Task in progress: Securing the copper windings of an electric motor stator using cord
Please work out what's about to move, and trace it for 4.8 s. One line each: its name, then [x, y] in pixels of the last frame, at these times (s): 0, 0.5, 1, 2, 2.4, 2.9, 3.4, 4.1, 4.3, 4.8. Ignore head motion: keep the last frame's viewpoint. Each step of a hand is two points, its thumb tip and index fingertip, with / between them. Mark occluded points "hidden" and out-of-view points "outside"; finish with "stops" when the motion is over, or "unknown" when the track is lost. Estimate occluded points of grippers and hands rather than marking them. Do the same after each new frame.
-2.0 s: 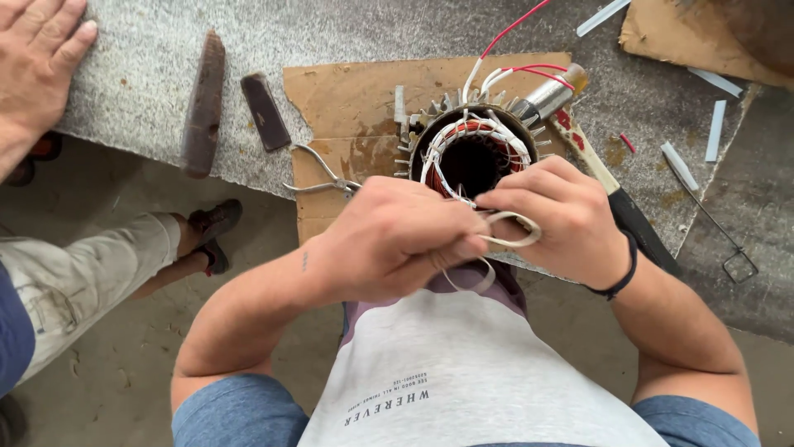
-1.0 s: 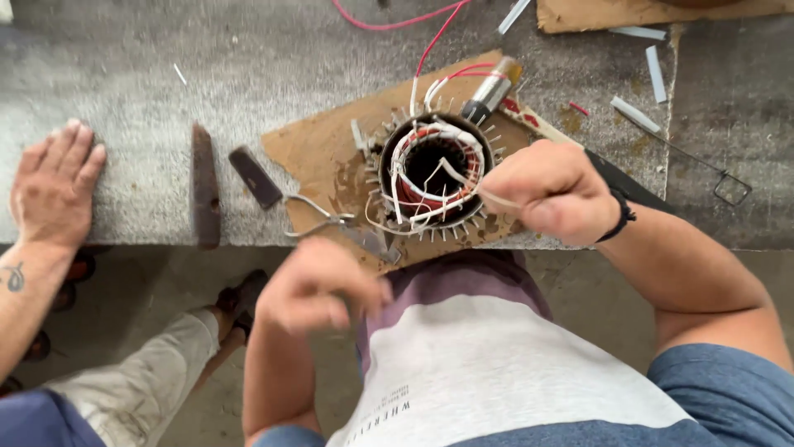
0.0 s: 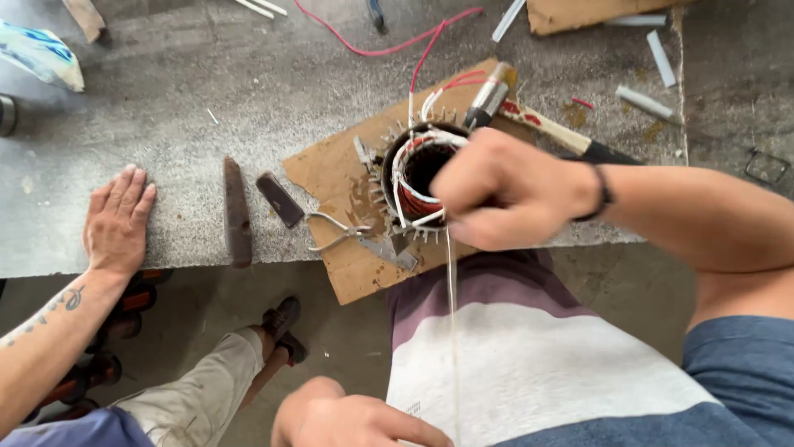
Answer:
electric motor stator with copper windings: [431, 174] [431, 174] [431, 174] [447, 170] [440, 163] [439, 165] [432, 161] [442, 144] [446, 147] [438, 138]
white lacing cord: [452, 273] [475, 229] [503, 162] [418, 238] [456, 189] [435, 176] [395, 168] [467, 226] [484, 229] [460, 238]
left hand: [379, 430]/[420, 441] [381, 298]/[387, 298] [401, 183]/[402, 183] [446, 178]/[449, 179] [416, 163]/[406, 175] [448, 184]/[459, 171] [447, 177]/[452, 175] [475, 194]/[473, 189] [473, 196]/[498, 188] [485, 195]/[456, 205]
right hand: [446, 220]/[494, 206] [504, 206]/[543, 185] [526, 159]/[554, 149] [481, 286]/[515, 250] [518, 257]/[552, 239] [439, 187]/[492, 176] [407, 192]/[454, 183] [483, 222]/[536, 200] [527, 253]/[571, 237] [538, 203]/[514, 170]

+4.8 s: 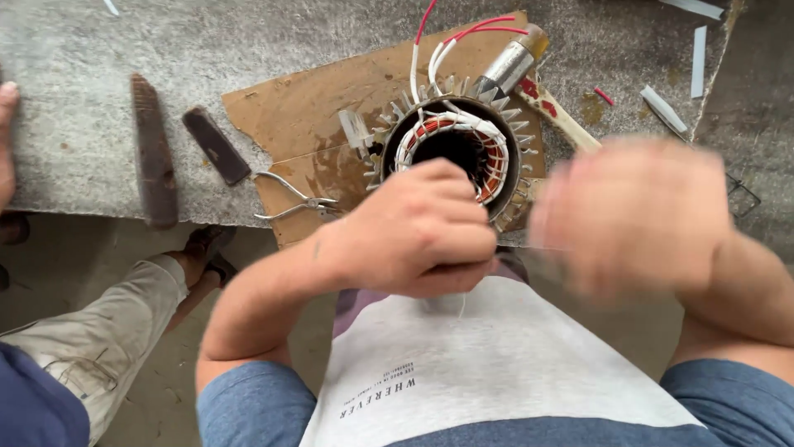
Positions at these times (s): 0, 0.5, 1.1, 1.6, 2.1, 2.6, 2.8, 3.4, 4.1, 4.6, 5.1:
electric motor stator with copper windings: [452, 161] [428, 143] [437, 155] [441, 154] [446, 160] [449, 174] [446, 172] [438, 179] [438, 179] [447, 163] [443, 164]
white lacing cord: [463, 302] [446, 264] [429, 227] [450, 208] [462, 213] [540, 291] [555, 275] [477, 285] [462, 256] [531, 180] [548, 184]
left hand: [501, 256]/[460, 253] [506, 178]/[486, 185] [497, 166]/[481, 176] [479, 164]/[426, 173] [482, 164]/[431, 179] [518, 213]/[450, 213] [522, 222]/[454, 218] [587, 225]/[524, 206] [490, 139]/[489, 95] [446, 193]/[458, 193] [448, 218]/[457, 221]
right hand: [558, 271]/[536, 219] [484, 156]/[428, 45] [474, 157]/[429, 83] [465, 148]/[403, 79] [440, 125]/[420, 92] [526, 369]/[491, 302] outside/[523, 445] [620, 277]/[607, 249] [495, 141]/[509, 163] [519, 180]/[514, 184] [517, 188]/[511, 190]

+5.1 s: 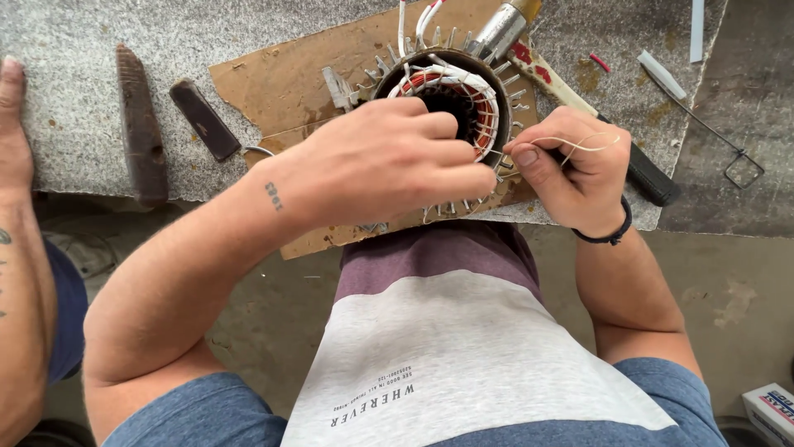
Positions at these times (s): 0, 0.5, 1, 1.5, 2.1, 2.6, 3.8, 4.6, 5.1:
white lacing cord: [552, 140] [551, 144] [546, 150] [534, 146] [540, 146] [550, 147] [539, 145] [476, 141] [485, 154]
left hand: [448, 177]/[457, 179] [448, 118]/[430, 134] [428, 125]/[427, 154] [427, 161]/[413, 160] [442, 142]/[425, 145] [475, 180]/[465, 167] [450, 124]/[440, 121] [475, 110]/[485, 105] [454, 226]/[471, 66]
right hand: [520, 145]/[514, 150] [519, 150]/[512, 153] [513, 155]/[509, 153] [508, 154]/[501, 153] [507, 153]/[501, 151] [511, 152]/[506, 151] [508, 159]/[499, 160] [491, 152]/[486, 155] [483, 157]/[484, 164]

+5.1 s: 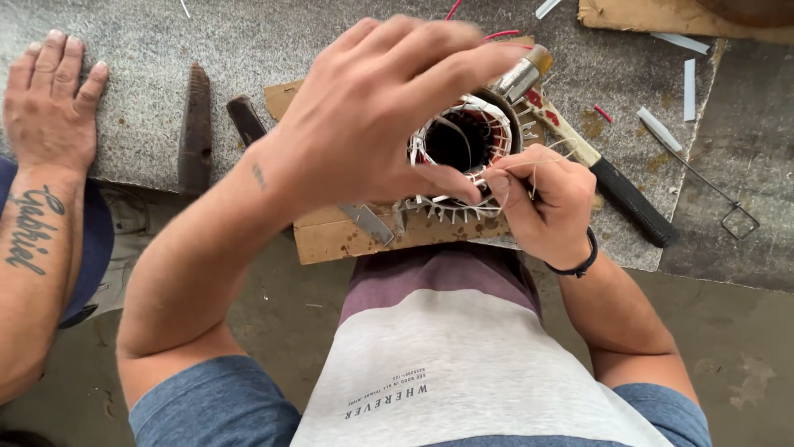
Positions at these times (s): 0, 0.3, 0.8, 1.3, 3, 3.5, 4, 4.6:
electric motor stator with copper windings: [462, 147] [462, 147] [462, 147] [462, 147] [460, 144] [457, 149] [457, 176] [458, 167]
white lacing cord: [496, 171] [489, 152] [466, 121] [446, 140] [375, 302] [368, 367] [411, 253] [437, 184]
left hand: [469, 203]/[491, 84] [427, 137]/[401, 141] [436, 68]/[374, 97] unknown
right hand: [495, 173]/[495, 181] [494, 177]/[495, 186] [495, 177]/[489, 183] [492, 178]/[486, 184] [474, 195]/[468, 188] [480, 190]/[486, 191] [464, 219]/[444, 185] [513, 169]/[507, 168]

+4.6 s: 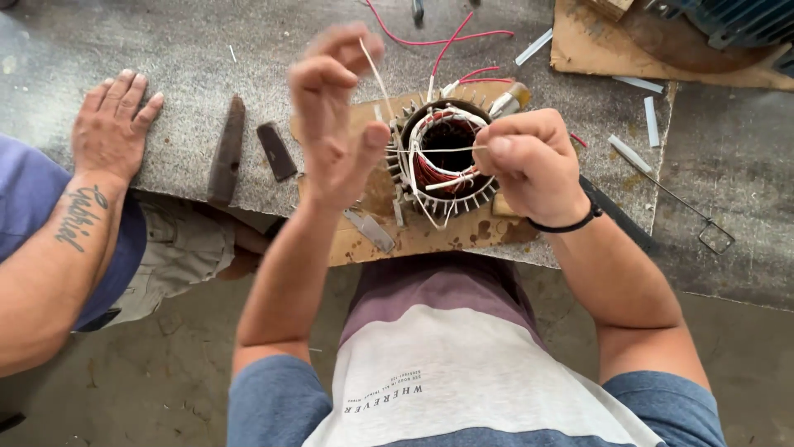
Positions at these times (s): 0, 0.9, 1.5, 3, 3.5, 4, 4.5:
white lacing cord: [428, 150] [433, 235] [486, 173] [480, 200] [477, 169] [479, 186] [470, 198]
left hand: [383, 130]/[356, 86] [468, 181]/[469, 158] [337, 307]/[369, 321] [467, 174]/[474, 112] [356, 225]/[368, 236] [475, 169]/[463, 178] [477, 166]/[462, 177]
right hand: [493, 150]/[489, 152] [520, 143]/[530, 176] [531, 254]/[566, 244] [522, 232]/[554, 232] [528, 154]/[551, 178] [522, 160]/[546, 172] [502, 178]/[531, 197]

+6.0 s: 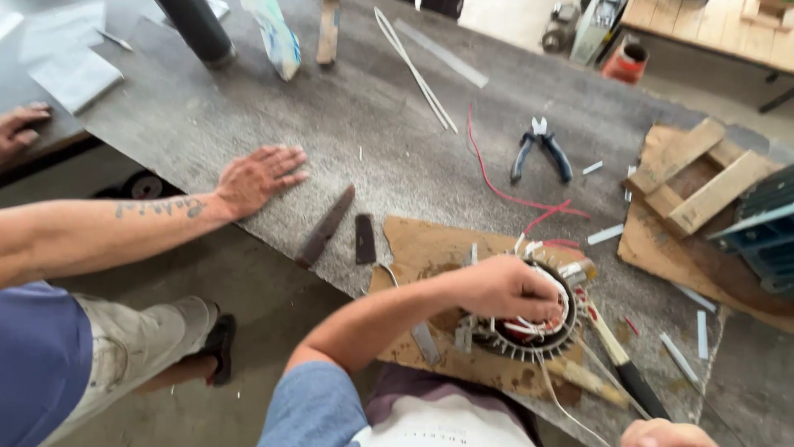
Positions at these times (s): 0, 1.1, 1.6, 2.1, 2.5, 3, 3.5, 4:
electric motor stator with copper windings: [531, 308] [535, 299] [543, 296] [539, 293] stops
white lacing cord: [564, 404] [542, 337] [609, 413] [583, 336] [576, 334] [568, 322] [566, 321] [575, 325]
left hand: [555, 318]/[563, 317] [547, 323]/[539, 329] [547, 314]/[540, 326] [561, 317]/[554, 329] [551, 308]/[544, 323] [549, 307]/[544, 320] [548, 301]/[542, 317] [546, 301]/[537, 315]
right hand: outside/[682, 438] [547, 313]/[550, 313] unknown

